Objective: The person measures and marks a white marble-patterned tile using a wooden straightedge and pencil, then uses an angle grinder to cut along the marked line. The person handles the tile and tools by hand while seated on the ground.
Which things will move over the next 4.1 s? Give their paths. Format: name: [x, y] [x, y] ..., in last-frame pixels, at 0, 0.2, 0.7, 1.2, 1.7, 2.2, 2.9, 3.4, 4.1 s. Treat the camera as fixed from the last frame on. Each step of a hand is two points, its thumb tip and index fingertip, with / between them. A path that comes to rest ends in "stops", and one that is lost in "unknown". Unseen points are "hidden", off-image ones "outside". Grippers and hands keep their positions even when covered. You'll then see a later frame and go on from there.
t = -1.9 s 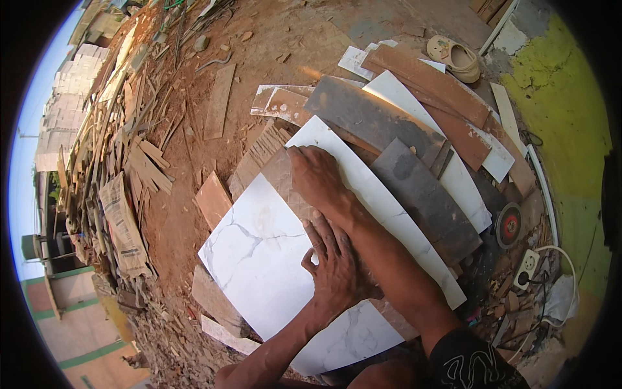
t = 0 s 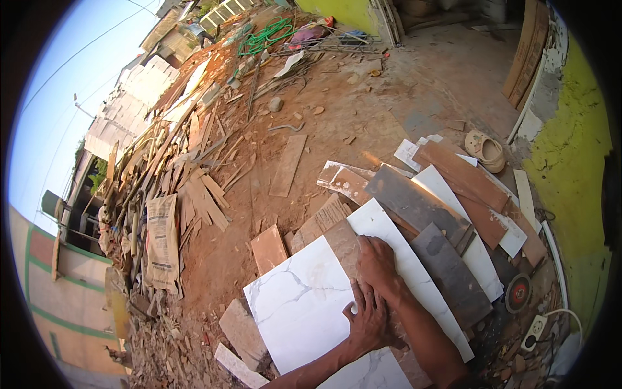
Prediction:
thin marking pencil: hidden [348, 217] [406, 305] [396, 298] [395, 295] [394, 295] [420, 336] [393, 289] [395, 296]
left hand: [401, 347]/[379, 284] [404, 342]/[374, 280] [398, 343]/[370, 278] stops
right hand: [361, 255]/[362, 244] [354, 230]/[353, 225] [408, 319]/[408, 308] [398, 314]/[398, 303] [396, 310]/[395, 297] [393, 308]/[393, 298] [420, 348]/[420, 333] [401, 308]/[399, 295] [402, 313]/[401, 303]

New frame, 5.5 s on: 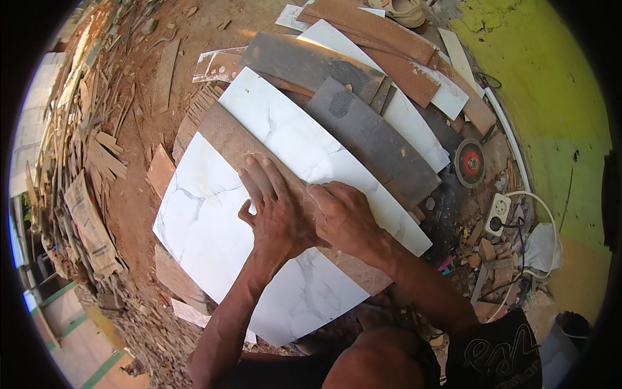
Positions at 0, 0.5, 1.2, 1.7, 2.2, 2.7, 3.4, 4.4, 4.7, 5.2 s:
thin marking pencil: [309, 186] [334, 208] [223, 106] [232, 105] [316, 188] [400, 255] [380, 257] [369, 246] [359, 236] [398, 270]
right hand: [323, 206]/[314, 189] [340, 220]/[332, 206] [236, 124]/[235, 118] [241, 120]/[242, 114] [324, 205]/[325, 199] [406, 264]/[402, 257] [390, 272]/[383, 261] [380, 259]/[374, 250] [373, 252]/[367, 241] [412, 282]/[406, 273]

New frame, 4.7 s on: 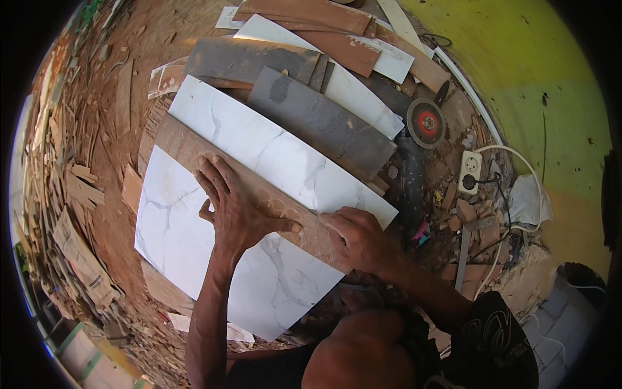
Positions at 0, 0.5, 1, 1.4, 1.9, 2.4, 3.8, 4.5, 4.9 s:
long brown straightedge strip: [251, 194] [251, 194] [251, 194] [251, 194] [251, 194] [251, 194] [246, 172] [339, 169] [477, 190]
thin marking pencil: [320, 216] [368, 244] [362, 243] [363, 244] [374, 252] [325, 220] hidden hidden hidden
left hand: [294, 230]/[217, 161] [292, 231]/[216, 163] [290, 231]/[215, 163] [291, 230]/[215, 160] [290, 232]/[216, 163] [292, 230]/[216, 161] [222, 253]/[188, 212] [172, 297]/[150, 277] [170, 282]/[151, 269]
right hand: [338, 229]/[329, 219] [385, 255]/[377, 246] [378, 255]/[370, 246] [379, 255]/[370, 247] [390, 264]/[382, 254] [342, 234]/[331, 220] [287, 218]/[298, 182] [396, 242]/[412, 211] [460, 261]/[486, 245]

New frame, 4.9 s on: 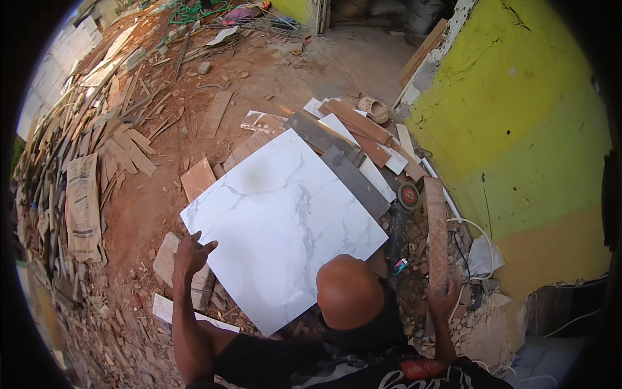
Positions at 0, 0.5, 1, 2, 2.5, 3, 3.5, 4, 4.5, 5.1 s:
long brown straightedge strip: [437, 236] [444, 258] [429, 273] [421, 285] [419, 262] hidden hidden hidden hidden hidden
thin marking pencil: hidden hidden hidden hidden hidden hidden hidden [307, 222] [295, 222] [320, 218]
left hand: [215, 243]/[196, 232] [248, 230]/[233, 213] [217, 233]/[196, 221] [213, 245]/[194, 257] [223, 269]/[224, 279] [222, 255]/[222, 262] [215, 229]/[193, 228] [233, 252]/[215, 245] [157, 269]/[152, 274] [172, 253]/[168, 257]
right hand: [428, 289]/[447, 275] [426, 303]/[446, 294] [416, 316]/[438, 307] [418, 314]/[426, 310] [370, 224]/[379, 217] [361, 211]/[369, 213] [379, 204]/[380, 200] [316, 247]/[305, 230] [293, 238]/[296, 226] [321, 231]/[325, 222]

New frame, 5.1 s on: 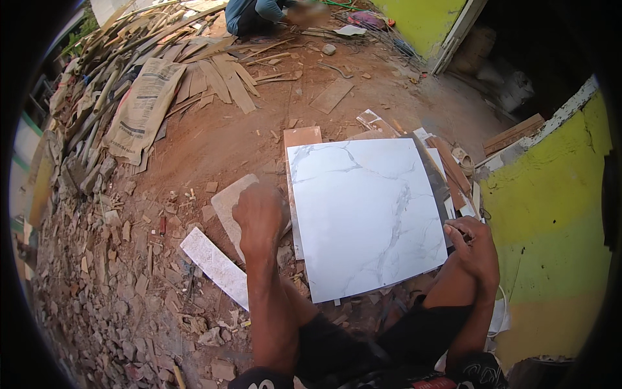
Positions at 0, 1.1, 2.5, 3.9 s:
thin marking pencil: [453, 224] hidden [447, 217] [500, 247]
left hand: [288, 195]/[275, 196] [337, 210]/[334, 206] [335, 217]/[318, 212] [377, 221]/[371, 201]
right hand: [452, 232]/[453, 228] [474, 218]/[475, 222] [444, 220]/[443, 220] [494, 244]/[492, 240]

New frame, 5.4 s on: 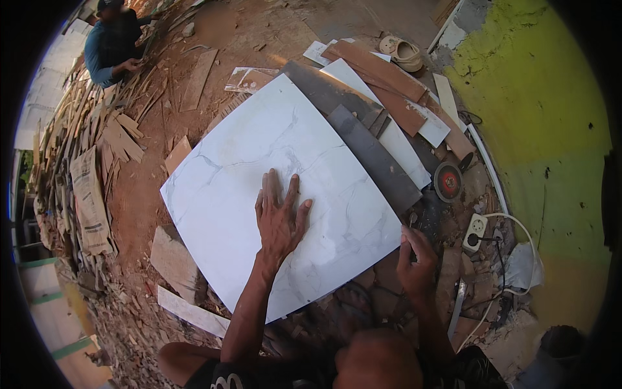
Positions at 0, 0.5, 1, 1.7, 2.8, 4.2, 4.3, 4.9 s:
large white marble-patterned tile: [277, 199] [281, 201] [281, 201] [281, 201] [293, 199] [275, 203] [276, 203] [274, 197]
thin marking pencil: [410, 230] [441, 272] hidden hidden hidden hidden hidden hidden
left hand: [313, 205]/[303, 181] [329, 236]/[320, 206] [330, 267]/[320, 242] [350, 281]/[339, 257] [215, 270]/[228, 274] [206, 272]/[206, 274] [206, 273]/[207, 275] [188, 234]/[180, 238]
right hand: [409, 239]/[406, 227] [451, 265]/[463, 253] [431, 272]/[433, 271] [446, 261]/[443, 253] [449, 234]/[454, 222] [431, 235]/[438, 237] [417, 235]/[434, 234] [413, 233]/[434, 230]

